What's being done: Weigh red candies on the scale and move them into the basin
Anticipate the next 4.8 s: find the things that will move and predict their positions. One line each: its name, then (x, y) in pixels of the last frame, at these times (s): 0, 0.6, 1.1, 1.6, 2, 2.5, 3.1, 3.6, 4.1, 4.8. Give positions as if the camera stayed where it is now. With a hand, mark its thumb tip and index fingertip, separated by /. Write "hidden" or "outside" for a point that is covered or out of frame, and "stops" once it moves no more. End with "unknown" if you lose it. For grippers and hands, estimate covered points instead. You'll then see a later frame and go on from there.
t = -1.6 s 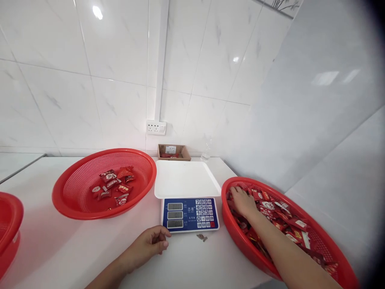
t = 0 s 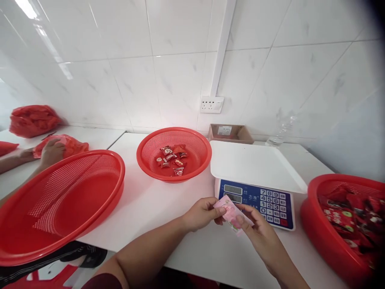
pink candy packet: (232, 214) (233, 211) (235, 215) (234, 215) (234, 218) (236, 218) (252, 166) (245, 165) stops
left hand: (228, 210)/(224, 214) (230, 215)/(227, 219) (232, 225)/(231, 225) (233, 224)/(231, 224) (234, 224)/(232, 231) (232, 222)/(230, 230) (222, 202)/(220, 209) (223, 202)/(219, 210) (229, 207)/(224, 215) (228, 208)/(223, 214)
right hand: (235, 214)/(232, 207) (235, 217)/(228, 220) (232, 218)/(233, 236) (232, 218)/(230, 230) (231, 219)/(234, 232) (231, 220)/(233, 232) (253, 165)/(259, 160) (245, 171)/(242, 166) (344, 233)/(334, 205) (350, 184)/(346, 192)

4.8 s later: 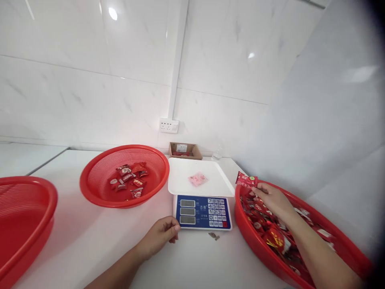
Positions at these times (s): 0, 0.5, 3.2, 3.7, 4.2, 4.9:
flat red candy packet: (247, 181) (207, 183) stops
dark red patterned candy packet: hidden (229, 192) (216, 175) (215, 177) (208, 175) (198, 172)
left hand: (181, 225)/(178, 232) (180, 226)/(177, 231) (182, 231)/(179, 236) (182, 232)/(179, 236) (183, 233)/(179, 237) (184, 234)/(181, 238)
right hand: (252, 187)/(251, 192) (214, 177)/(216, 180) unknown

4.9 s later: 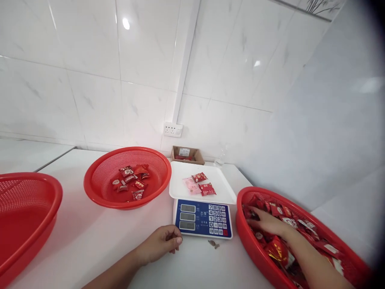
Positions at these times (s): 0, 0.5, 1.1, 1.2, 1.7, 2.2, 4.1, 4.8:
right hand: (248, 218)/(245, 208) (255, 213)/(252, 212) (245, 217)/(244, 213) (244, 219)/(243, 211) (245, 217)/(241, 211) (243, 215)/(240, 212) (218, 179)/(221, 178) (217, 177)/(219, 175)

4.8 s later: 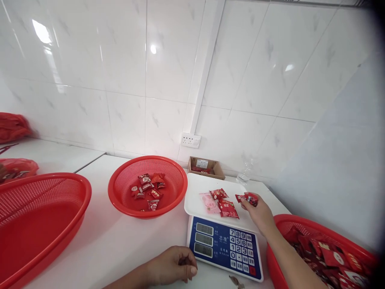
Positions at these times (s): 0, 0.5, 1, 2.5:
right hand: (241, 197)/(243, 194) (242, 195)/(245, 195) (241, 194)/(244, 194) (234, 200)/(231, 196)

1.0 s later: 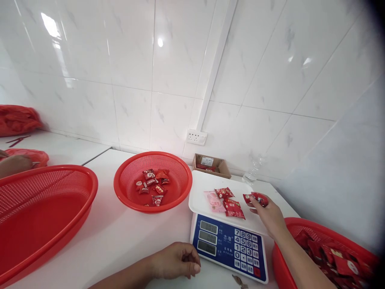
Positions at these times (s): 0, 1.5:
small red wrapped candies: (256, 199) (249, 202)
right hand: (249, 194)/(251, 194) (240, 200)/(237, 196)

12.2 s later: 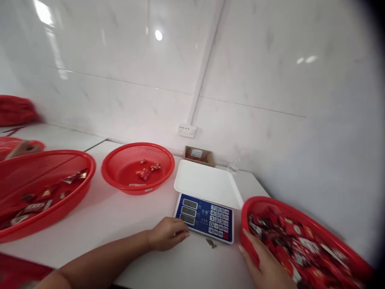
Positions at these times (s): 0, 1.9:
left hand: (188, 233)/(189, 236) (184, 248)/(188, 248)
right hand: (243, 248)/(243, 232) (267, 214)/(271, 218)

